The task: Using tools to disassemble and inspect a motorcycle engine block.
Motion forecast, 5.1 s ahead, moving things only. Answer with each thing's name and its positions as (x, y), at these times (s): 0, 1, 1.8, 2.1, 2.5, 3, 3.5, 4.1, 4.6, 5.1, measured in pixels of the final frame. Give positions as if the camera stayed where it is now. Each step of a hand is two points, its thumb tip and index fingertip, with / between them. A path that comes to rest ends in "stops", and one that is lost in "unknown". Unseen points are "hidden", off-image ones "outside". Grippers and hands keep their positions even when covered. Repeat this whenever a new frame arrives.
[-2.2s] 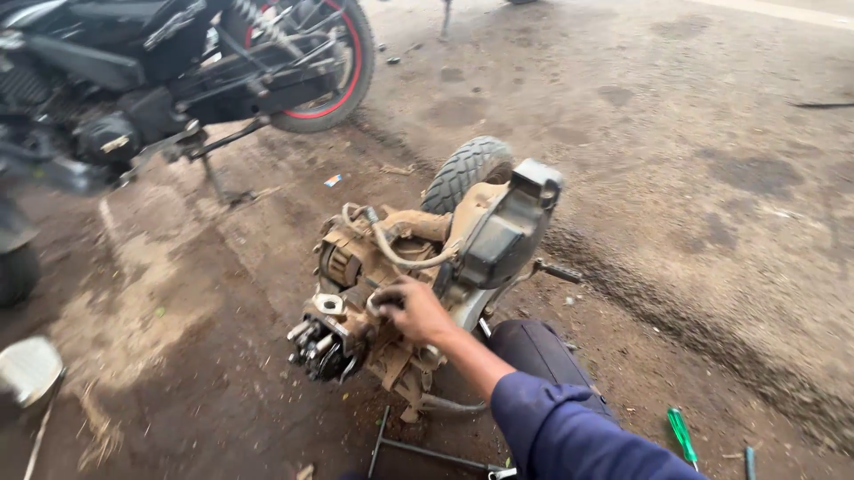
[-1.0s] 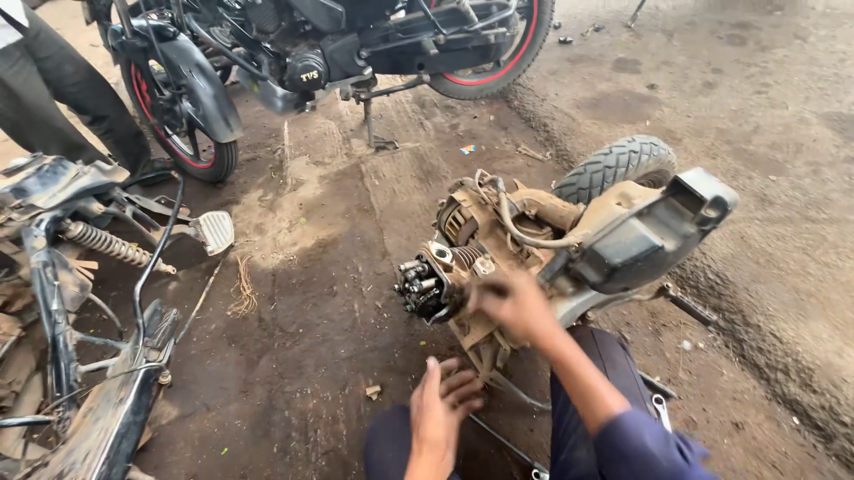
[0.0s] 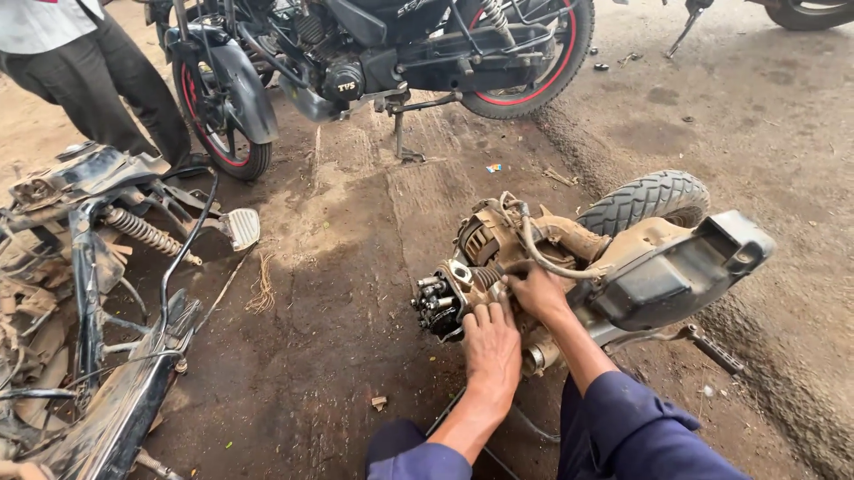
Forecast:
small metal cam chain tensioner: (498, 291) (491, 286) (499, 289) (497, 287) (498, 286) (501, 286) (502, 282) (506, 287) (539, 328) (479, 403)
left hand: (499, 338)/(492, 300) (499, 328)/(493, 304) (505, 332)/(494, 290) (506, 338)/(494, 289) (505, 340)/(496, 289) (504, 341)/(495, 289) (507, 341)/(496, 290) (477, 368)/(490, 386) (467, 409)/(481, 421) (438, 422)/(433, 410)
right hand: (503, 277)/(509, 270) (495, 275)/(510, 269) (500, 275)/(508, 268) (497, 272)/(515, 266) (499, 271)/(513, 266) (506, 273)/(505, 267) (515, 263)/(515, 252) (498, 301)/(497, 262) (542, 343)/(549, 310) (500, 424)/(482, 371)

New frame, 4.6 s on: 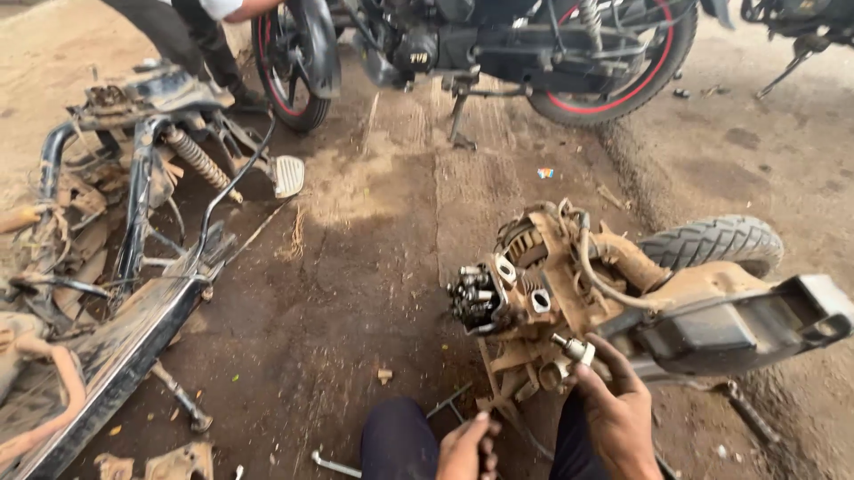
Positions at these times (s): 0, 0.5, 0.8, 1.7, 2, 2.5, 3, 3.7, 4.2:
small metal cam chain tensioner: (576, 349) (506, 409) (406, 465) outside outside outside outside stops
left hand: (481, 411)/(491, 427) (469, 419)/(464, 405) outside outside outside outside outside outside outside
right hand: (580, 366)/(593, 334) (523, 437)/(513, 378) outside/(406, 438) outside outside outside outside outside outside

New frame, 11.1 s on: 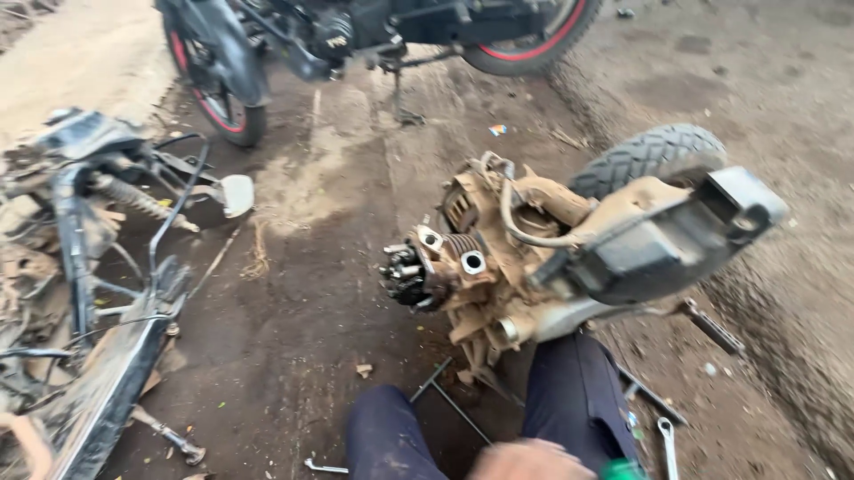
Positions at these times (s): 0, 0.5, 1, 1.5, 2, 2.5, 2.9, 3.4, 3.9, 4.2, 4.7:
long green-handled screwdriver: (621, 471) (325, 451) (516, 397) (510, 421) (512, 430) (537, 336) (479, 356) (466, 372) stops
left hand: (659, 461)/(639, 416) (350, 446)/(319, 428) (468, 429)/(441, 429) (481, 437)/(455, 445) (522, 439)/(506, 436) unknown

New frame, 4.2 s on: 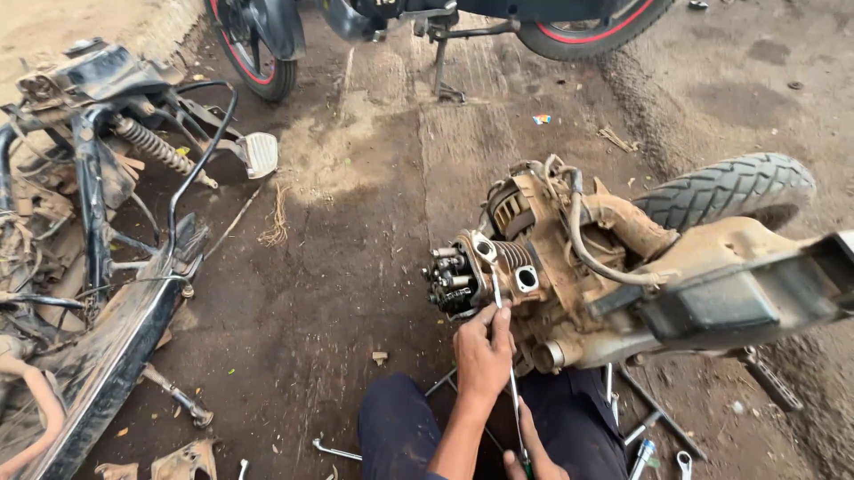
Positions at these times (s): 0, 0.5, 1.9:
left hand: (506, 311)/(511, 310) (505, 308)/(511, 311) (498, 296)/(510, 321)
right hand: (507, 453)/(523, 406) (515, 450)/(526, 406) (522, 434)/(528, 383)

